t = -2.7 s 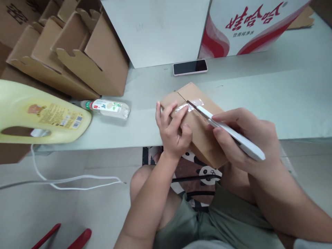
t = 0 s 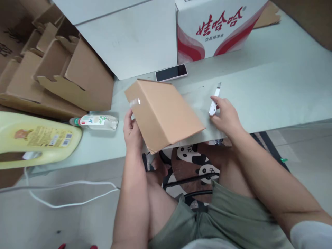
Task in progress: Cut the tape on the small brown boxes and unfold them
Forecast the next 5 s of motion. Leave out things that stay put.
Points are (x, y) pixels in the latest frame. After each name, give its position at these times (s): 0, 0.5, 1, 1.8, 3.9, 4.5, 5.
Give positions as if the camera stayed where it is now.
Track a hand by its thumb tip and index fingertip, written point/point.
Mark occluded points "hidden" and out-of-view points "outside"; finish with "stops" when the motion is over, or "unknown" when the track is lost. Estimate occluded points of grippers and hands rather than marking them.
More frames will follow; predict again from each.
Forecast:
small brown cardboard box: (162, 114) (181, 108) (166, 106) (175, 104) (173, 112) (169, 117) (166, 116)
white utility knife: (215, 100) (206, 84) stops
left hand: (142, 115)/(137, 107) (153, 119)/(147, 114) (131, 115)/(133, 116) (144, 118)/(141, 129) (139, 119)/(135, 111) (122, 114)/(132, 114) (123, 113)/(133, 112)
right hand: (211, 114)/(209, 98) (206, 116)/(203, 113) (193, 130)/(189, 112) (217, 105)/(218, 116) (205, 108)/(204, 102) (214, 106)/(211, 98) (215, 103)/(214, 97)

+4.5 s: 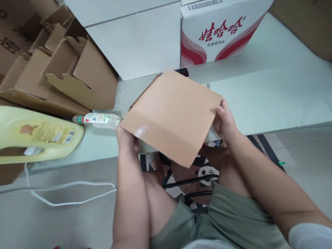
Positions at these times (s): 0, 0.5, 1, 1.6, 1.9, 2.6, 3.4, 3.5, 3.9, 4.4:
small brown cardboard box: (172, 116) (169, 116) (167, 101) (174, 99) (178, 99) (173, 100) (179, 104) (182, 106) (183, 119) (184, 122)
left hand: (127, 112)/(136, 113) (128, 111)/(137, 111) (137, 115)/(136, 108) (142, 124)/(140, 108) (146, 125)/(146, 109) (146, 115)/(141, 107) (146, 123)/(134, 109) (155, 137)/(140, 110) (135, 121)/(137, 114) unknown
right hand: (216, 107)/(213, 99) (217, 104)/(216, 99) (186, 128)/(188, 107) (214, 105)/(202, 107) (204, 111)/(204, 110) (208, 120)/(202, 100) (208, 116)/(206, 110) (213, 114)/(208, 108) unknown

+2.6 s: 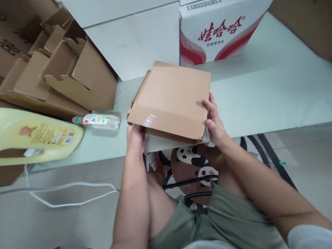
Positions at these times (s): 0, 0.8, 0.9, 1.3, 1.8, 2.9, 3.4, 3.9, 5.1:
small brown cardboard box: (172, 100) (178, 105) (182, 107) (183, 120) (183, 123) (330, 64) (272, 28) stops
small brown cardboard box: (85, 77) (85, 77) (85, 77) (85, 77) (85, 77) (85, 77) (85, 77) (85, 77) (176, 115)
left hand: (145, 116)/(140, 108) (145, 125)/(133, 110) (154, 138)/(139, 111) (134, 122)/(135, 115) unknown
right hand: (206, 122)/(201, 101) (207, 117)/(205, 111) (212, 115)/(208, 109) unknown

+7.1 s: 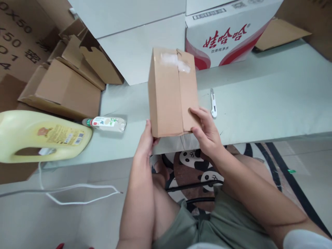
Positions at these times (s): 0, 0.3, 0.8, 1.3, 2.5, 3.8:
small brown cardboard box: (173, 93) (185, 108) (168, 135) (172, 137) (180, 130) (179, 131)
white utility knife: (213, 104) (213, 104) (213, 104) (209, 105) (181, 129) (180, 128)
left hand: (156, 119)/(160, 129) (172, 130)/(174, 139) (140, 121)/(137, 113) (146, 120)/(143, 113) (153, 120)/(150, 112) (153, 120)/(151, 113)
right hand: (191, 127)/(189, 111) (199, 118)/(195, 113) (195, 118)/(189, 117) (210, 115)/(209, 107) (184, 137)/(173, 131) (182, 135)/(172, 127)

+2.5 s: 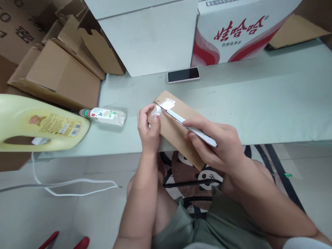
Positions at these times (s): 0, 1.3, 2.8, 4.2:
small brown cardboard box: (182, 128) (180, 129) (180, 128) (172, 107)
white utility knife: (189, 127) (187, 125) (196, 127) (223, 92)
right hand: (191, 135)/(180, 128) (189, 133)/(178, 124) (198, 134)/(189, 129) (195, 126)/(192, 111)

